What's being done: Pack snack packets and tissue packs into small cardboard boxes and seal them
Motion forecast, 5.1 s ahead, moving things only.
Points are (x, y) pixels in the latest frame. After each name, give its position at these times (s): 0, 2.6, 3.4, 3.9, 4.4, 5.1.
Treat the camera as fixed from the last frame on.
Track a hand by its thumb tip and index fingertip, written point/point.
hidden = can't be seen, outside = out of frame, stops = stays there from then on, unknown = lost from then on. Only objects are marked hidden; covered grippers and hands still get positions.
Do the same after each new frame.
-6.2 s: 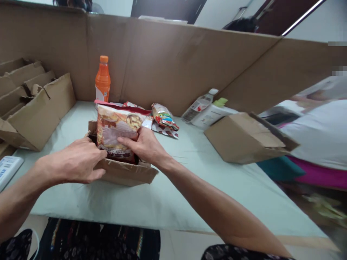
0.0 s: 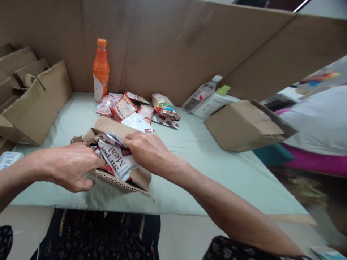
long taped cardboard box: (117, 170) (120, 167) (118, 166) (120, 159) (115, 156) (119, 163)
red walnut snack bag: (108, 168) (106, 167) (123, 181) stops
white Super Meal pouch: (117, 155) (118, 155) (111, 155) (103, 159) (124, 157) (120, 165)
white Super Meal pouch: hidden (188, 165) (188, 165) (188, 165) (188, 165) (173, 175)
left hand: (87, 181)/(103, 181) (77, 158)/(86, 157) (78, 146)/(78, 146) (99, 173)/(105, 151) (90, 174)/(118, 159) (88, 175)/(120, 176)
right hand: (130, 147)/(124, 149) (130, 167)/(121, 175) (121, 158)/(118, 156) (121, 165)/(118, 168) (186, 146)/(182, 141) (174, 179)/(174, 173)

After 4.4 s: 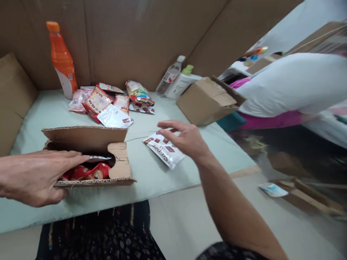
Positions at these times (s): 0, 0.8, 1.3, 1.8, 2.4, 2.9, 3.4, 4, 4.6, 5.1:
long taped cardboard box: (89, 159) (93, 165) (85, 172) (83, 172) (79, 171) (81, 178) (75, 181) (74, 181) (66, 178) (68, 172)
white Super Meal pouch: (97, 158) (93, 168) (90, 176) (85, 174) (77, 171) (77, 171) (77, 171) hidden hidden hidden
white Super Meal pouch: (164, 149) (150, 163) (116, 163) (78, 163) (80, 165) (80, 165) (80, 165) hidden hidden hidden
left hand: (60, 187)/(92, 161) (57, 190)/(96, 178) (60, 195)/(94, 190) unknown
right hand: (156, 133)/(153, 129) (151, 166)/(152, 160) unknown

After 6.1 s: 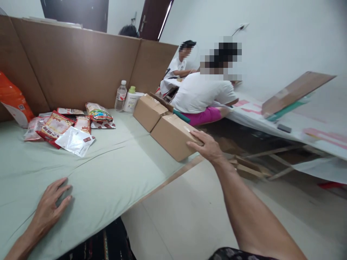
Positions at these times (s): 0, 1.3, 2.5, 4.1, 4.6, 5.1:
colorful snack bag: (99, 113) (99, 113) (99, 113) (109, 149) (83, 98) outside
left hand: (68, 196)/(71, 188) outside outside unknown
right hand: (186, 140)/(187, 133) (81, 159)/(81, 152) (73, 148)/(71, 154) (112, 143)/(116, 147) (101, 129)/(101, 128) (8, 189)/(24, 199)

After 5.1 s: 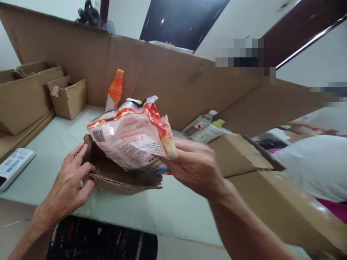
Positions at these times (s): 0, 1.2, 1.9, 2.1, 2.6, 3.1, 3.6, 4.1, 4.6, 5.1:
small taped cardboard box: (122, 172) (125, 165) (126, 165) (121, 165) (118, 163) (136, 175) (212, 154) (219, 146) (215, 150) (215, 150)
colorful snack bag: (133, 137) (125, 167) hidden hidden hidden hidden hidden hidden hidden hidden
left hand: (87, 174)/(94, 174) (92, 174)/(102, 167) (106, 160)/(104, 140) (106, 159)/(104, 140) (106, 159)/(107, 152) (119, 168)/(124, 151) (125, 167)/(125, 162) (120, 164)/(120, 162) (120, 175)/(123, 170) (74, 102)/(69, 89)
right hand: (154, 152)/(151, 163) (145, 159)/(129, 153) (168, 159)/(157, 153) (147, 168)/(144, 147) (135, 192)/(125, 164) (160, 207)/(148, 178) (224, 159)/(228, 150) (226, 146)/(238, 140) (138, 161)/(139, 153) (124, 161)/(122, 154)

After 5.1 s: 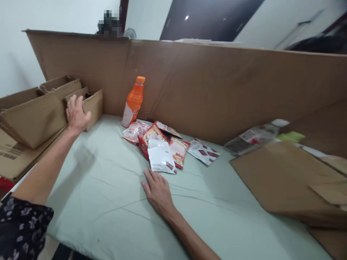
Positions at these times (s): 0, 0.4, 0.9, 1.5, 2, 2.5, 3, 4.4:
small cardboard box with torn flaps: (89, 108) (89, 119) (147, 209) (137, 208) (141, 218) (139, 211) (131, 194) (155, 191)
silvery white pouch: (161, 157) (161, 157) (176, 160) (182, 165) (179, 175) (197, 186) (205, 190) (205, 190)
red walnut snack bag: (152, 139) (152, 139) (152, 139) (152, 139) (152, 139) (152, 139) (152, 139) (214, 219)
left hand: (90, 113)/(85, 100) (86, 119)/(84, 119) (99, 202)/(103, 207) (90, 197)/(93, 195) (91, 206)/(94, 202) (93, 204)/(95, 199) (100, 208)/(100, 199) (110, 194)/(114, 188)
right hand: (144, 180)/(142, 171) (146, 176)/(150, 164) (164, 170)/(173, 161) (169, 168)/(187, 162) (184, 166)/(181, 162) (202, 175)/(219, 174) (173, 174)/(172, 164) (212, 216)/(207, 204)

